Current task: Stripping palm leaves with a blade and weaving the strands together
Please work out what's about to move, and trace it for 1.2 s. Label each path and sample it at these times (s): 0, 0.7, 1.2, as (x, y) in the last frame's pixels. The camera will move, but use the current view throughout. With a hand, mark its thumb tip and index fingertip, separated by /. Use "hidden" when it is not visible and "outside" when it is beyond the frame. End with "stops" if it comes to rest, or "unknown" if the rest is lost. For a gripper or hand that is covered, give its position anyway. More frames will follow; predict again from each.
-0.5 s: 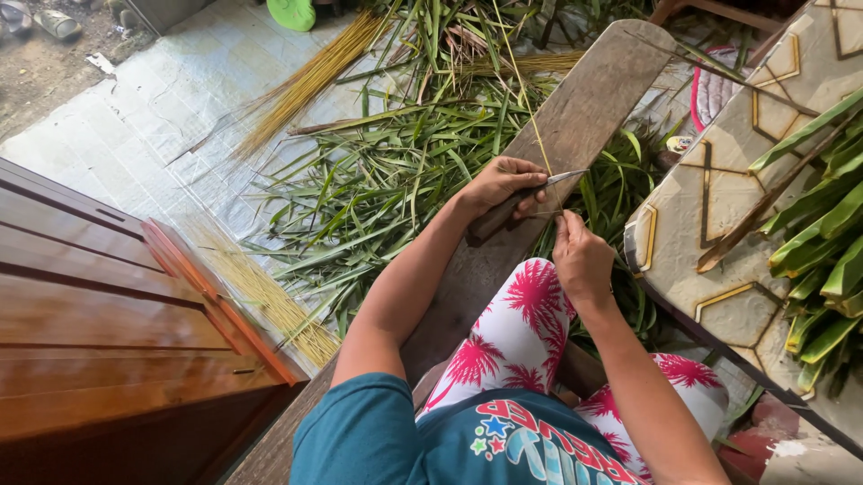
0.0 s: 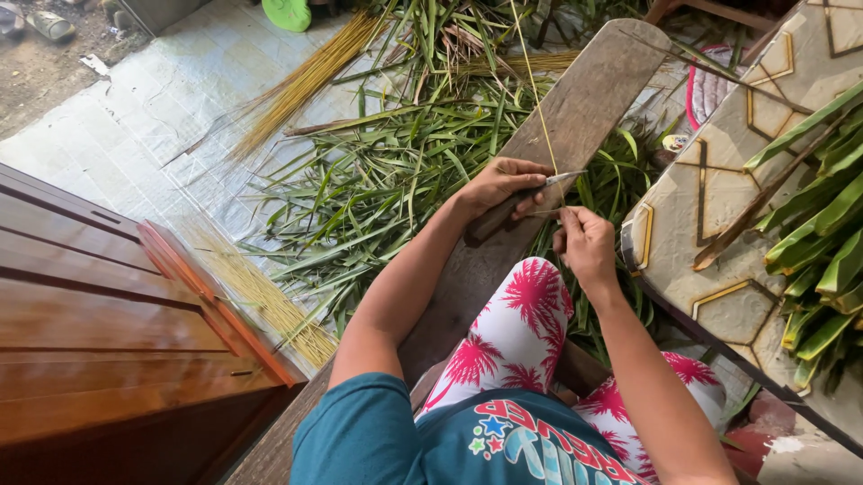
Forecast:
thin yellow palm leaf midrib: (539, 108) (532, 110) (517, 122)
left hand: (542, 177)/(551, 170) (545, 186)/(552, 182) (531, 159)/(538, 155)
right hand: (565, 211)/(550, 218) (560, 208)/(547, 216) (563, 237)/(549, 241)

